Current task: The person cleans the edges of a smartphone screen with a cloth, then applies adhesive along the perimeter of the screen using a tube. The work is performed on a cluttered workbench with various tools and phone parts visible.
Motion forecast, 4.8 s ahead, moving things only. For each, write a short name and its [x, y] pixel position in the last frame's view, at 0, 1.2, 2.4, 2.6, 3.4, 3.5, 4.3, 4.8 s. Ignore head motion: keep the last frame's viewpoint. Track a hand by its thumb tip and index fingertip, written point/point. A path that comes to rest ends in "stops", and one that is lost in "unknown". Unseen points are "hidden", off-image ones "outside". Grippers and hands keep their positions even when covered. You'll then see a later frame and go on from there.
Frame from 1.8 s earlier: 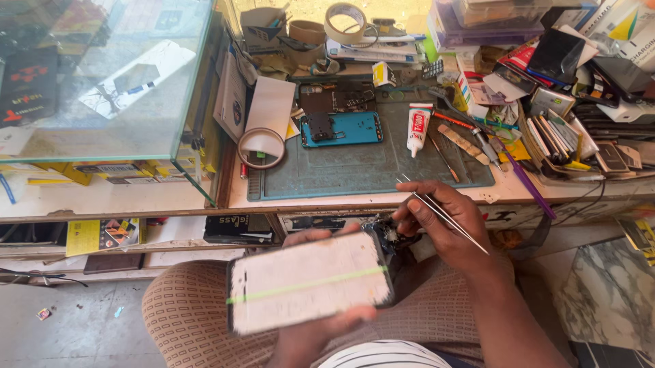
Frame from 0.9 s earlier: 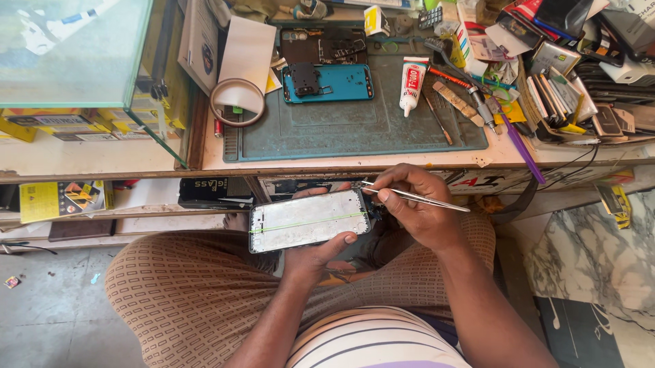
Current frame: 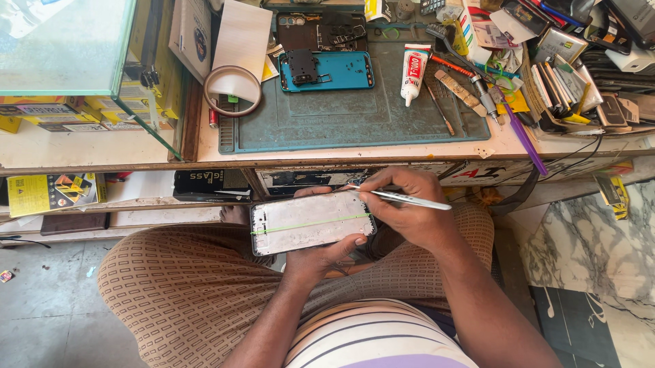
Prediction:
smartphone screen frame with green rubber band: [312, 222] [295, 229] [294, 235] [295, 237] [299, 221] [301, 224] [313, 228] [306, 224]
silver metal tweezers: [400, 197] [409, 213] [406, 215] [405, 216] [406, 218] [409, 217] [413, 209] [416, 205]
left hand: [363, 240]/[329, 192] [356, 228]/[307, 187] [356, 234]/[304, 193] [358, 238]/[305, 195] [347, 245]/[313, 189] [344, 253]/[322, 192] [347, 266]/[337, 199] [351, 251]/[326, 192]
right hand: [362, 198]/[365, 191] [372, 211]/[374, 207] [371, 213]/[371, 209] [370, 214]/[370, 209] [382, 209]/[385, 200] [383, 208]/[387, 198] [390, 201]/[394, 191] [387, 200]/[387, 190]

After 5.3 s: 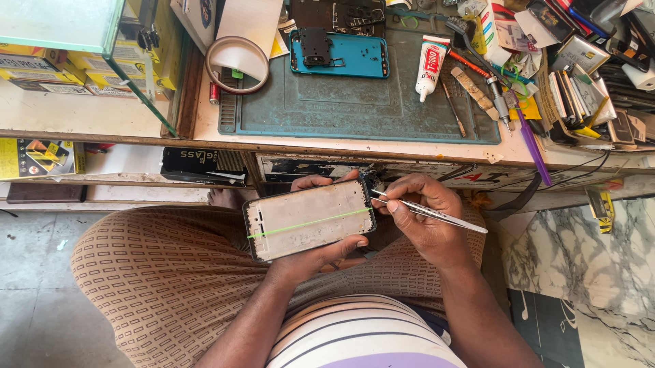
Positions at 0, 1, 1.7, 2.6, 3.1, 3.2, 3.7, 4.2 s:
smartphone screen frame with green rubber band: [309, 220] [317, 228] [314, 223] [306, 221] [316, 223] [314, 228] [353, 244] [352, 251]
silver metal tweezers: [429, 213] [407, 211] [411, 208] [466, 109] stops
left hand: [365, 242]/[331, 185] [375, 242]/[337, 190] [370, 244]/[337, 188] [368, 236]/[324, 182] [378, 243]/[336, 184] [380, 245]/[338, 187] [318, 204]/[344, 186] [357, 210]/[356, 207]
right hand: [390, 205]/[389, 197] [377, 197]/[377, 188] [374, 195]/[378, 187] [452, 119]/[471, 111] [387, 214]/[365, 205] [379, 218]/[357, 213] [403, 216]/[385, 206] [380, 218]/[371, 208]

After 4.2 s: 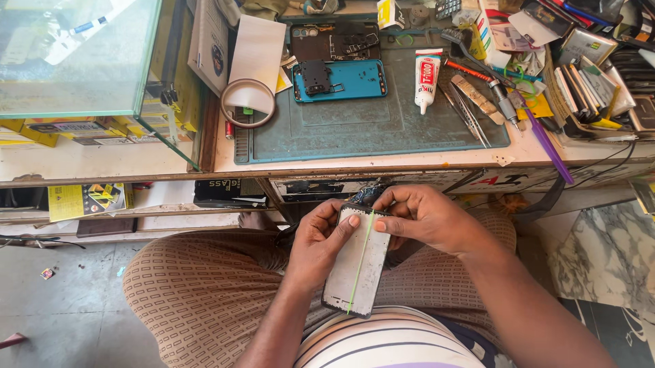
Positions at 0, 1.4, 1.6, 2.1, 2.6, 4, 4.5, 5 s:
smartphone screen frame with green rubber band: [357, 260] [363, 268] [362, 268] [360, 267] [362, 269] [328, 240] [300, 232] [306, 231]
small white cleaning cloth: [229, 11] [229, 11] [229, 11] [229, 11] [229, 11] [229, 11] [235, 4] outside
left hand: [358, 219]/[359, 217] [353, 225]/[360, 218] [352, 223]/[361, 220] [350, 222]/[360, 221] [352, 222]/[360, 222] [310, 204]/[319, 187] [279, 199]/[290, 183] [288, 197]/[297, 186]
right hand: [381, 226]/[374, 217] [379, 227]/[372, 218] [380, 224]/[373, 216] [378, 222]/[374, 216] [378, 221]/[375, 216] [318, 86]/[325, 89] [247, 32]/[241, 24] outside

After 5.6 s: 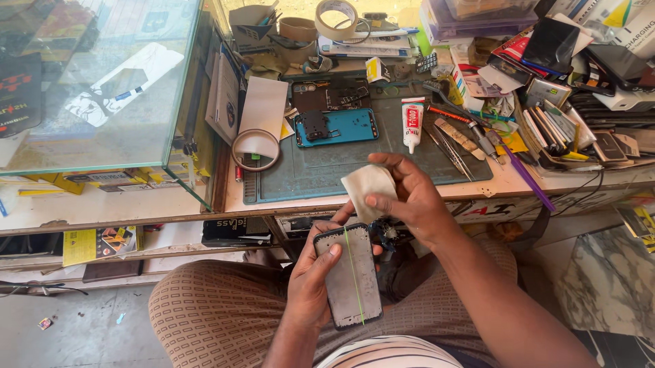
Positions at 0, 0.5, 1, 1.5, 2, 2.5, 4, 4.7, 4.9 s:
smartphone screen frame with green rubber band: [348, 276] [356, 281] [360, 283] [359, 284] [356, 285] [352, 282] [349, 285] [346, 264] [350, 263]
small white cleaning cloth: [369, 191] [399, 215] [398, 216] [392, 221] [389, 224] [384, 240] [362, 249] [375, 255] [377, 256]
left hand: [338, 246]/[342, 231] [354, 254]/[357, 241] [356, 253]/[360, 242] [355, 256]/[359, 244] [352, 254]/[355, 240] [347, 256]/[342, 243] [350, 258]/[346, 247] [348, 270]/[345, 250] [353, 271]/[346, 251]
right hand: [370, 201]/[373, 158] [384, 218]/[392, 205] [381, 218]/[383, 209] [384, 229]/[376, 218] [378, 228]/[373, 221] [372, 244]/[369, 234] [352, 254]/[355, 239] [362, 252]/[366, 244] [362, 252]/[363, 246]

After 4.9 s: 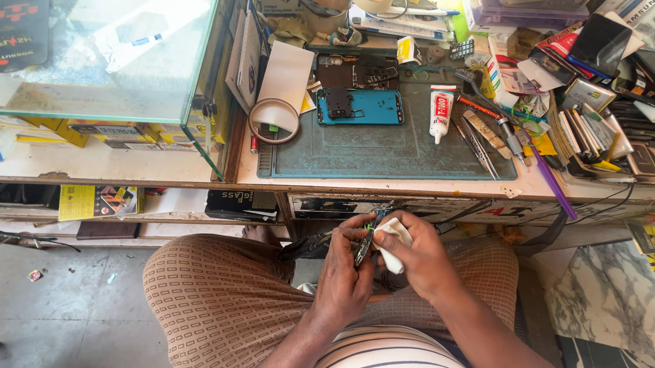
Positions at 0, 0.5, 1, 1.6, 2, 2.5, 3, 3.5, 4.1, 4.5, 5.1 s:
smartphone screen frame with green rubber band: [364, 246] [372, 252] [371, 250] [366, 272] [364, 274] [361, 267] [348, 249] [337, 217] [336, 154] stops
small white cleaning cloth: [393, 242] [403, 250] [405, 252] [412, 235] [408, 234] [421, 209] [418, 128] stops
left hand: [366, 254]/[362, 233] [370, 263]/[373, 237] [372, 258]/[373, 236] [361, 241]/[365, 225] [355, 241]/[358, 225] [350, 235]/[351, 217] [333, 219]/[333, 195] [313, 195]/[307, 174] [289, 155]/[292, 138] [287, 164]/[285, 148] [296, 175]/[278, 148]
right hand: [376, 236]/[377, 231] [387, 235]/[387, 232] [385, 237]/[384, 236] [390, 233]/[389, 223] [387, 237]/[385, 223] [407, 210]/[402, 198] [399, 168]/[406, 138] [343, 275]/[359, 183] [354, 193]/[352, 113] [361, 189]/[350, 115] [365, 186]/[350, 118]

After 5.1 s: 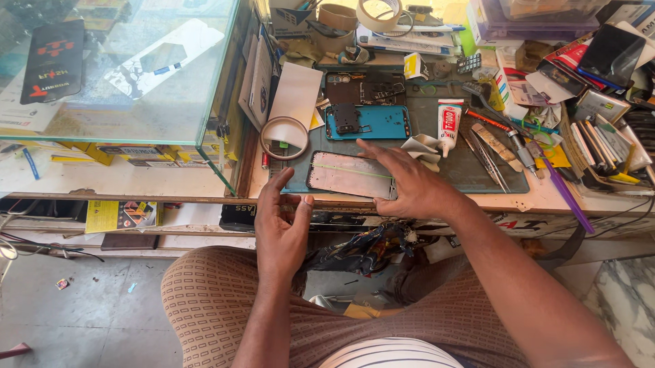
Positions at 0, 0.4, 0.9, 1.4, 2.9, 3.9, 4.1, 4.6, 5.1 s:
small white cleaning cloth: [423, 150] [423, 150] [440, 154] [476, 263] [435, 262] [425, 269] [444, 267] [439, 265] [439, 262]
left hand: [309, 197]/[291, 170] [306, 199]/[306, 186] [359, 220]/[363, 209] [431, 287]/[425, 240] [407, 261]/[414, 248] [407, 256]/[408, 254] [404, 254]/[404, 247] [399, 259]/[394, 255] [400, 265]/[398, 257]
right hand: [377, 206]/[361, 139] [386, 192]/[380, 155] [448, 159]/[449, 150] [430, 264]/[429, 249] [420, 269]/[411, 263] [409, 267]/[405, 250] [411, 266]/[412, 259] stops

